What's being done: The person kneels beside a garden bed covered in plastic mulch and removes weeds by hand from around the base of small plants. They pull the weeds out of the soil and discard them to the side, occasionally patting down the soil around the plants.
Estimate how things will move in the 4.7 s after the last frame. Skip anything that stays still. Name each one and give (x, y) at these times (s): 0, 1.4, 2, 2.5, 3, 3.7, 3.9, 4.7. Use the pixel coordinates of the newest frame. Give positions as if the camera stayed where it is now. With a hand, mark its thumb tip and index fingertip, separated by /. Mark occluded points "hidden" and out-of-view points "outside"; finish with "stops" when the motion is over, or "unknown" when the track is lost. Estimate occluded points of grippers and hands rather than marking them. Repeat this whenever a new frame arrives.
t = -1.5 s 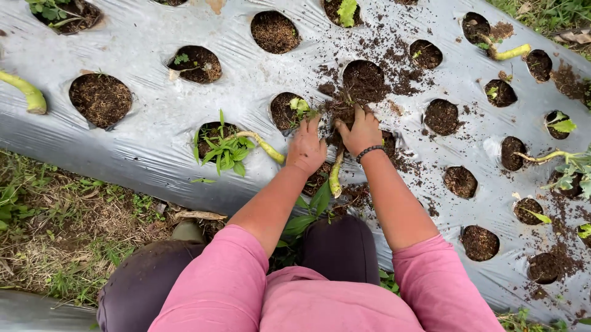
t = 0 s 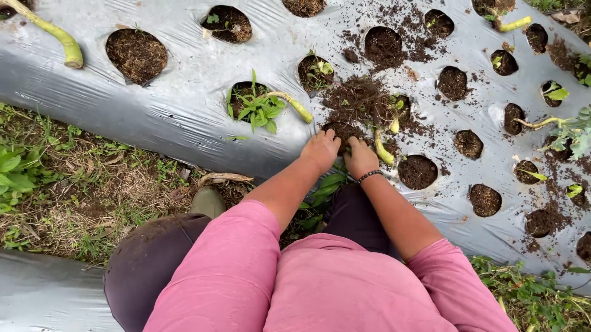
left hand: (330, 148)/(334, 142) (337, 131)/(337, 108) (327, 145)/(324, 132) (244, 110)/(245, 102) (241, 112)/(243, 98) (238, 120)/(236, 106) (238, 123)/(235, 115) (245, 120)/(243, 108)
right hand: (346, 152)/(349, 141) (378, 154)/(384, 146) (332, 119)/(326, 116) (326, 94)/(330, 90) (324, 96)/(332, 90) (315, 99)/(329, 92) (321, 92)/(329, 90) (290, 117)/(289, 96)

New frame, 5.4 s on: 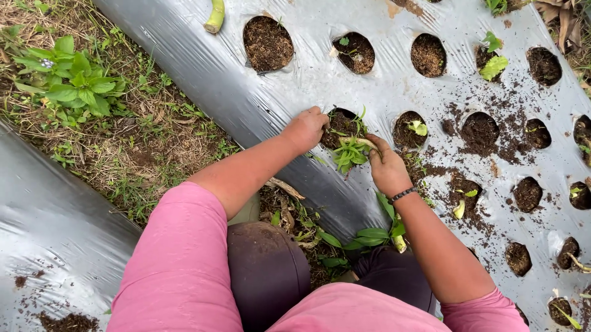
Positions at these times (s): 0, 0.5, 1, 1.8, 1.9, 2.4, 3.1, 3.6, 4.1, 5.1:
curved yellow-green cut stalk: (364, 142) (358, 148) (360, 151) (378, 148) (381, 144) (371, 152) (355, 88) (365, 118) (365, 115) (331, 86)
leafy green weed clump: (351, 153) (352, 157) (357, 155) (375, 136) (377, 140) (368, 141) (344, 114) (346, 122) (361, 126) (352, 110)
left hand: (322, 133)/(324, 129) (320, 130)/(320, 124) (317, 128)/(319, 125) (320, 125)/(315, 123) (332, 121)/(329, 120) (347, 151)/(350, 137) (329, 133)/(318, 119) (323, 147)/(324, 133) (325, 145)/(326, 133) (308, 131)/(305, 116)
right hand: (375, 151)/(367, 135) (372, 158)/(362, 143) (374, 162)/(362, 148) (397, 164)/(386, 148) (397, 160)/(390, 147) (389, 167)/(379, 153) (354, 147)/(366, 123) (355, 154)/(365, 129) (357, 151)/(364, 150) (341, 122)/(344, 116)

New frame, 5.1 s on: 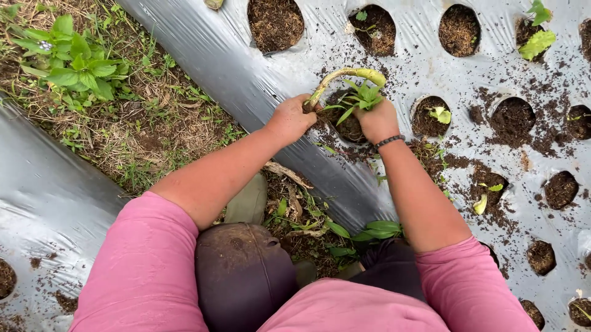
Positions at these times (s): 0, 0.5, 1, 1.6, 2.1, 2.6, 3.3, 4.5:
curved yellow-green cut stalk: (342, 72) (349, 101) (343, 103) (335, 85) (339, 82) (338, 74) (343, 109) (157, 99)
leafy green weed clump: (364, 97) (368, 151) (360, 119) (377, 120) (361, 110) (332, 105) (365, 115) hidden
left hand: (315, 121)/(312, 104) (323, 140)/(318, 124) (320, 138)/(318, 126) (322, 121)/(319, 110) (318, 123)/(314, 108) (316, 117)/(315, 101) (319, 145)/(320, 130) (353, 154)/(375, 124)
right hand: (352, 110)/(356, 103) (366, 158)/(365, 138) (340, 132)/(347, 122) (365, 124)/(377, 114) (347, 115)/(354, 116) (328, 115)/(339, 113) (356, 132)/(370, 130) (423, 226)/(458, 196)

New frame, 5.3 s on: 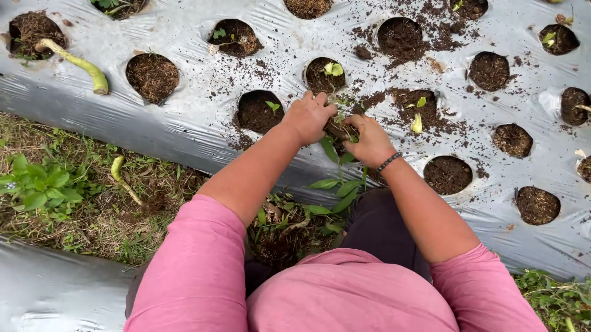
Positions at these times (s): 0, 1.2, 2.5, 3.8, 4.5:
short cut green stalk with roots: hidden (205, 124) (184, 146) (163, 164) (163, 164)
thick long bent green stalk: (78, 62) (78, 62) (78, 62) (64, 46) (50, 41)
left hand: (322, 133)/(331, 114) (142, 113)/(150, 105) (117, 143)/(116, 134) (77, 77)/(78, 77) (30, 49)/(25, 27)
right hand: (344, 143)/(345, 123) (347, 146)/(344, 132) (260, 116)/(260, 108) (65, 53)/(79, 55) (53, 41)/(46, 37)

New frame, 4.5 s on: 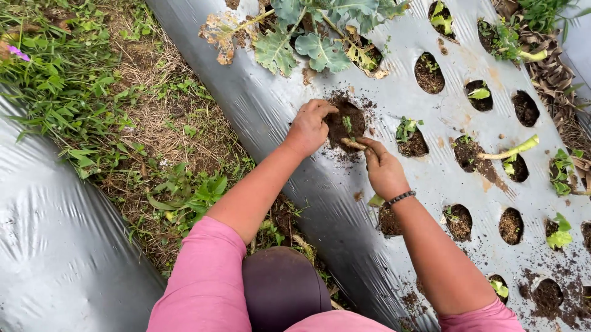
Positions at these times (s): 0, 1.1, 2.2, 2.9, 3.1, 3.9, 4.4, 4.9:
thick long bent green stalk: (364, 149) (375, 135) (372, 160) (378, 72) (381, 77) stops
left hand: (321, 124)/(337, 112) (322, 129)/(333, 104) (347, 141)/(357, 129) (350, 123)/(346, 115) (348, 126)/(345, 116) (351, 128)/(343, 109) stops
right hand: (368, 152)/(360, 142) (389, 145)/(377, 133) (383, 171)/(378, 151) (414, 160)/(399, 154) (414, 163)/(411, 154) (391, 144)/(405, 131) (438, 143)/(451, 135) (401, 137)/(403, 133)

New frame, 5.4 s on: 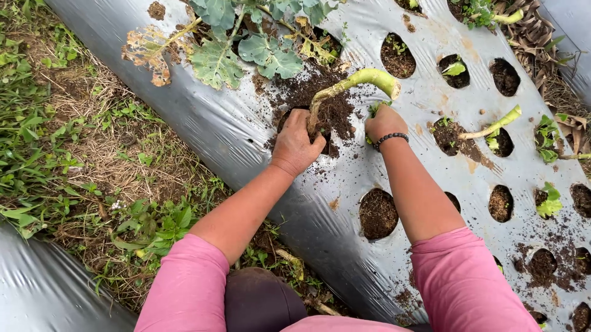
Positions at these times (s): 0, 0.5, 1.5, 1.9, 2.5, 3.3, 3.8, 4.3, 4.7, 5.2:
thick long bent green stalk: (347, 83) (347, 84) (347, 80) (345, 80) (350, 82) (416, 146) (411, 147) (411, 166) stops
small-leaved weed tuft: (374, 113) (373, 128) (422, 130) (350, 166) (350, 166) (386, 209) (384, 221) (399, 229) stops
left hand: (319, 137)/(310, 116) (319, 136)/(310, 115) (319, 135)/(311, 115) (318, 134)/(310, 116) (319, 135)/(312, 115) (388, 197)/(379, 194) (394, 204)/(382, 197) (372, 191)/(370, 189) (366, 196)/(366, 190) (368, 197)/(364, 192)
right hand: (369, 120)/(379, 114) (372, 132)/(374, 126) (417, 140)/(414, 132) (368, 136)/(367, 126) (378, 144)/(372, 142) (385, 213)/(383, 203) (385, 220)/(384, 211) (422, 194)/(428, 189) (434, 191)/(433, 192) (441, 206)/(442, 202)

